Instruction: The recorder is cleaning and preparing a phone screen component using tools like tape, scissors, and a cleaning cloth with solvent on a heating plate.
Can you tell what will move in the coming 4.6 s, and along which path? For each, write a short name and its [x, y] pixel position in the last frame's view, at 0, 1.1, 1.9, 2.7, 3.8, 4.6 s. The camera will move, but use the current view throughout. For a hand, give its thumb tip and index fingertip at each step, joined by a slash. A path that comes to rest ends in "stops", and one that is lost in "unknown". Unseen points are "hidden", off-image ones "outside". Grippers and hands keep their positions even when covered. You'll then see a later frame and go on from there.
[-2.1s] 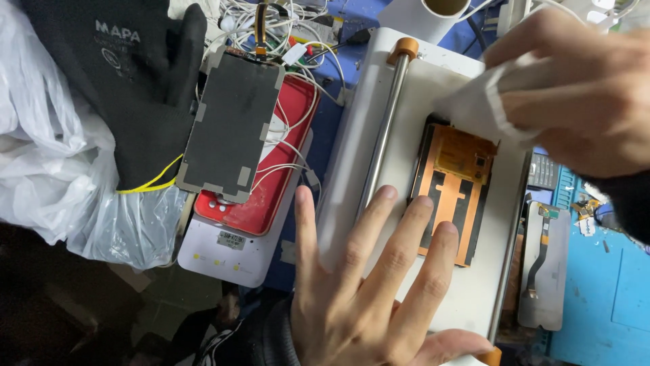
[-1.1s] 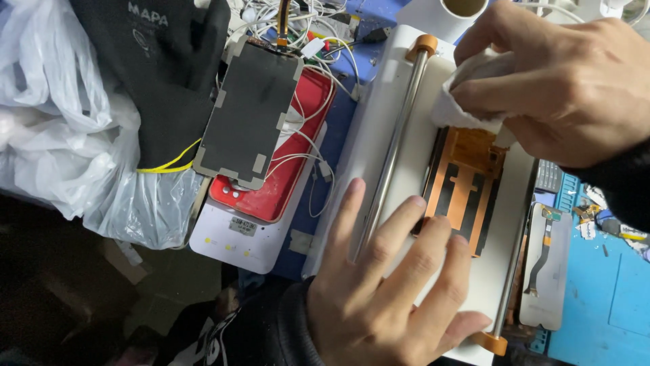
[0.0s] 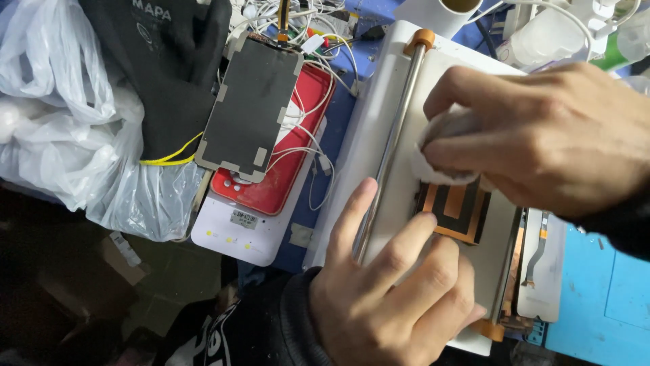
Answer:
white cleaning cloth: [442, 150] [450, 167] [436, 213] [451, 144] [556, 269] [535, 278]
left hand: [487, 285]/[465, 261] [472, 270]/[454, 268] [468, 277]/[438, 268] [463, 272]/[434, 261] [399, 252]/[397, 224] [402, 251]/[414, 229]
right hand: [462, 125]/[459, 151] [490, 158]/[477, 174] [482, 186]/[485, 209] [483, 149]/[471, 165] [566, 292]/[551, 264] [520, 294]/[515, 274]

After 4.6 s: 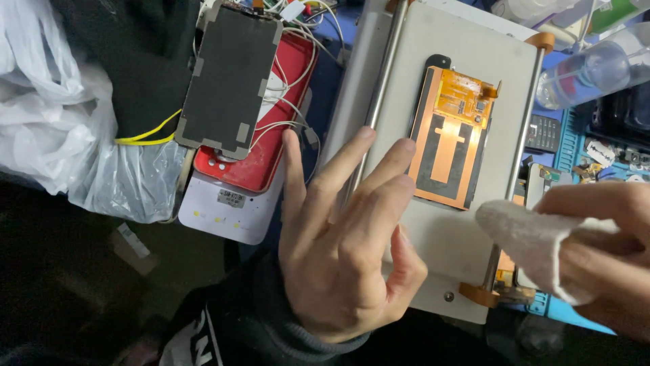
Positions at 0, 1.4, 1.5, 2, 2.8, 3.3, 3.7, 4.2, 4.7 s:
white cleaning cloth: [533, 242] [470, 230] [486, 237] [466, 235] [518, 149] [529, 177] [526, 120] [528, 128] [524, 74]
left hand: [392, 221]/[401, 194] [401, 223]/[407, 186] [398, 218]/[410, 182] [407, 221]/[419, 180] [450, 244]/[446, 199] [448, 243]/[449, 205] [443, 237]/[450, 200] [443, 234]/[453, 192] [445, 239]/[451, 196]
right hand: [518, 259]/[513, 239] [493, 279]/[475, 264] [500, 268]/[495, 259] [511, 259]/[484, 241] [546, 171]/[534, 156] [549, 215]/[542, 203] [544, 139]/[539, 125] [553, 146]/[547, 129] [548, 72]/[536, 89]

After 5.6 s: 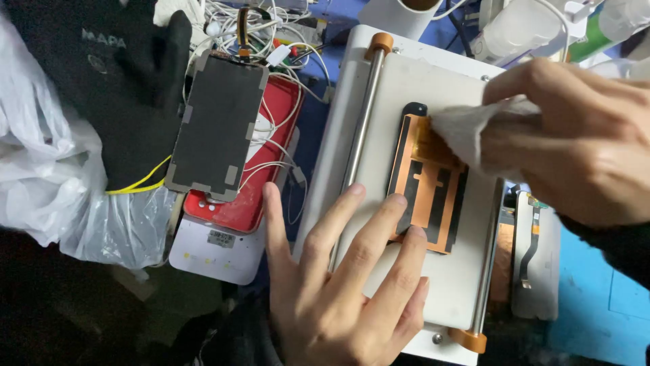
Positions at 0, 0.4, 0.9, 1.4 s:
white cleaning cloth: [472, 130] [466, 132] [457, 135] [458, 138]
right hand: [500, 134]/[488, 144] [504, 135]/[499, 144] [491, 126]/[488, 146] [498, 136]/[497, 162]

